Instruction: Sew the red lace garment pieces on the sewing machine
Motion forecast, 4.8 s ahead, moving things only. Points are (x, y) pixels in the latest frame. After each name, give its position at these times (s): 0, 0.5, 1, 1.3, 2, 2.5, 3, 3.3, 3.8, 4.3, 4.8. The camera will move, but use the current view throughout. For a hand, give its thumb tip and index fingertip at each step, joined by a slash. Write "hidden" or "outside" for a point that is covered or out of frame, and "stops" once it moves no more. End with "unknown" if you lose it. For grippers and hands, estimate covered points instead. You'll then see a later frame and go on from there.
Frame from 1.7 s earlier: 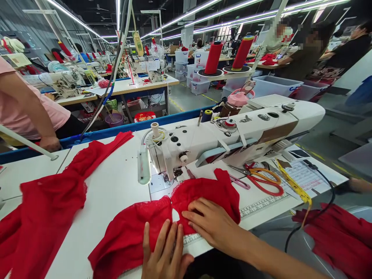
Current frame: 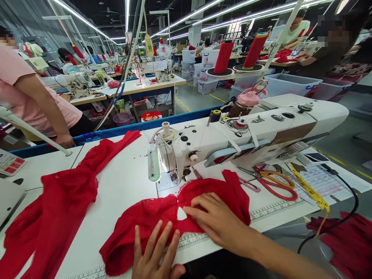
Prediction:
red lace bra piece: (178, 205) (177, 208) (177, 241) (181, 239) (161, 251) outside outside outside outside (166, 274) (168, 270)
left hand: (177, 256)/(176, 231) (138, 218)/(147, 207) (153, 244)/(161, 231) (161, 234)/(166, 224) (153, 242)/(162, 232) (184, 266)/(181, 266) outside outside outside/(173, 269) (172, 248)/(171, 252) (171, 251)/(173, 255)
right hand: (198, 213)/(185, 209) (210, 184)/(199, 183) (220, 247)/(210, 242) (225, 237)/(217, 237) (178, 247)/(164, 224) (188, 244)/(186, 246) outside outside (191, 272)/outside (182, 251)/(181, 254) (179, 240)/(176, 244)

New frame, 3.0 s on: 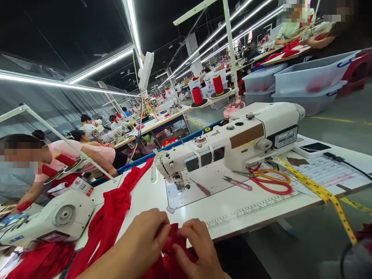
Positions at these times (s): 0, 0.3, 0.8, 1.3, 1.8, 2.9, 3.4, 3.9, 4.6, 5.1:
red lace bra piece: (170, 252) (172, 254) (162, 246) (164, 237) (167, 238) (161, 246) (164, 244) (129, 216) (168, 207) (170, 204)
left hand: (168, 224)/(167, 237) (167, 233)/(171, 241) (166, 231)/(168, 235) (167, 223)/(171, 231) (170, 229)/(174, 235) (161, 236)/(165, 243) unknown
right hand: (182, 243)/(179, 240) (185, 235)/(182, 244) (173, 229)/(172, 234) (176, 227)/(173, 226) (174, 221)/(172, 222) (171, 227)/(170, 235) (178, 236)/(173, 239) (135, 205)/(136, 206) (184, 201)/(181, 202) (187, 203)/(178, 199)

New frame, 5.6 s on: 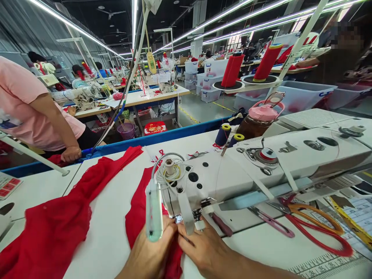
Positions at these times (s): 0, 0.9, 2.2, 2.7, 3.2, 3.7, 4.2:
red lace bra piece: (142, 221) (143, 221) (168, 252) (168, 258) (150, 236) (134, 238) (131, 236)
pink-handled awl: (221, 223) (221, 223) (221, 223) (221, 223) (221, 223) (219, 217) (217, 211)
left hand: (168, 232)/(178, 217) (163, 244)/(171, 232) (173, 233)/(178, 223) (172, 228)/(178, 219) (108, 271)/(122, 237) (179, 242)/(181, 235) (171, 230)/(171, 242)
right hand: (188, 239)/(177, 238) (199, 239)/(186, 236) (197, 240)/(189, 235) (196, 242)/(188, 237) (194, 240)/(180, 228) (214, 223)/(206, 211) (189, 230)/(187, 233)

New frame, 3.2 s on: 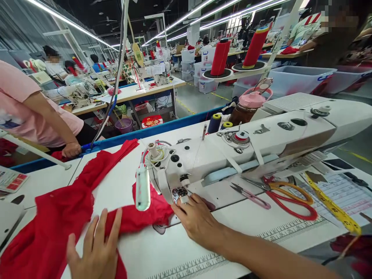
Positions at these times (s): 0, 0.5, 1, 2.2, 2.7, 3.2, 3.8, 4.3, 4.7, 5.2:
red lace bra piece: (145, 215) (131, 215) (128, 215) (125, 211) (126, 213) (125, 212) (125, 212) (124, 211) (124, 213) (125, 214)
pink-handled awl: (208, 205) (206, 197) (204, 190) (212, 197) (211, 205) stops
left hand: (111, 243)/(121, 216) (170, 217)/(172, 211) (164, 209)/(164, 218) (161, 210)/(169, 207) (160, 207)/(164, 203) (163, 211)/(172, 207) (163, 213)/(166, 201) (160, 209)/(170, 206) (160, 213)/(171, 206) (161, 212)/(171, 202)
right hand: (185, 216)/(173, 207) (201, 201)/(195, 191) (179, 208)/(178, 211) (185, 206)/(188, 214) (183, 206)/(181, 213) (183, 205)/(180, 211) (188, 216)/(183, 219) (186, 216)/(179, 214) (185, 207)/(183, 209) (182, 205)/(175, 206)

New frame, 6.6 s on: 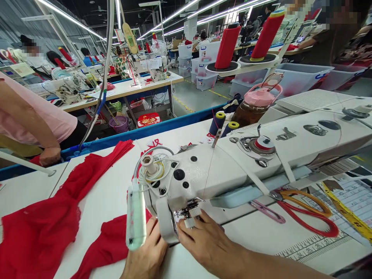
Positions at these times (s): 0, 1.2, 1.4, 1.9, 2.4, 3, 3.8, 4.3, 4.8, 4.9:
left hand: (162, 234)/(174, 227) (161, 221)/(167, 221) (162, 225)/(170, 218) (161, 226)/(168, 224) (162, 229)/(168, 222) (164, 231)/(176, 218) (163, 228)/(172, 217) stops
right hand: (188, 232)/(181, 235) (189, 225)/(180, 224) (192, 225)/(184, 229) (194, 226)/(189, 233) (194, 227)/(187, 232) (199, 226)/(183, 218) (198, 214)/(185, 210) (198, 216)/(189, 221) stops

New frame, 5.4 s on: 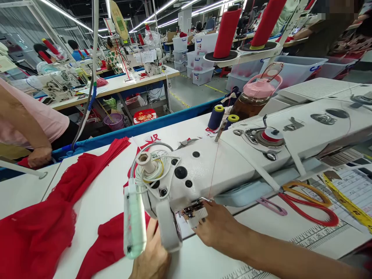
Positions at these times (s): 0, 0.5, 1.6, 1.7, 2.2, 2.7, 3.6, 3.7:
red lace bra piece: (112, 236) (113, 238) (113, 238) (112, 238) (111, 242) (111, 243) (115, 259) (115, 262)
left hand: (163, 231)/(174, 223) (166, 229)/(174, 217) (160, 223)/(169, 216) (161, 223)/(168, 216) (166, 221)/(176, 208) (163, 223)/(174, 210) (126, 251)/(128, 253) (123, 257)/(126, 256)
right hand: (199, 216)/(195, 223) (199, 217)/(198, 228) (195, 215)/(188, 215) (194, 215)/(192, 219) (199, 213)/(190, 217) (197, 205)/(188, 208) unknown

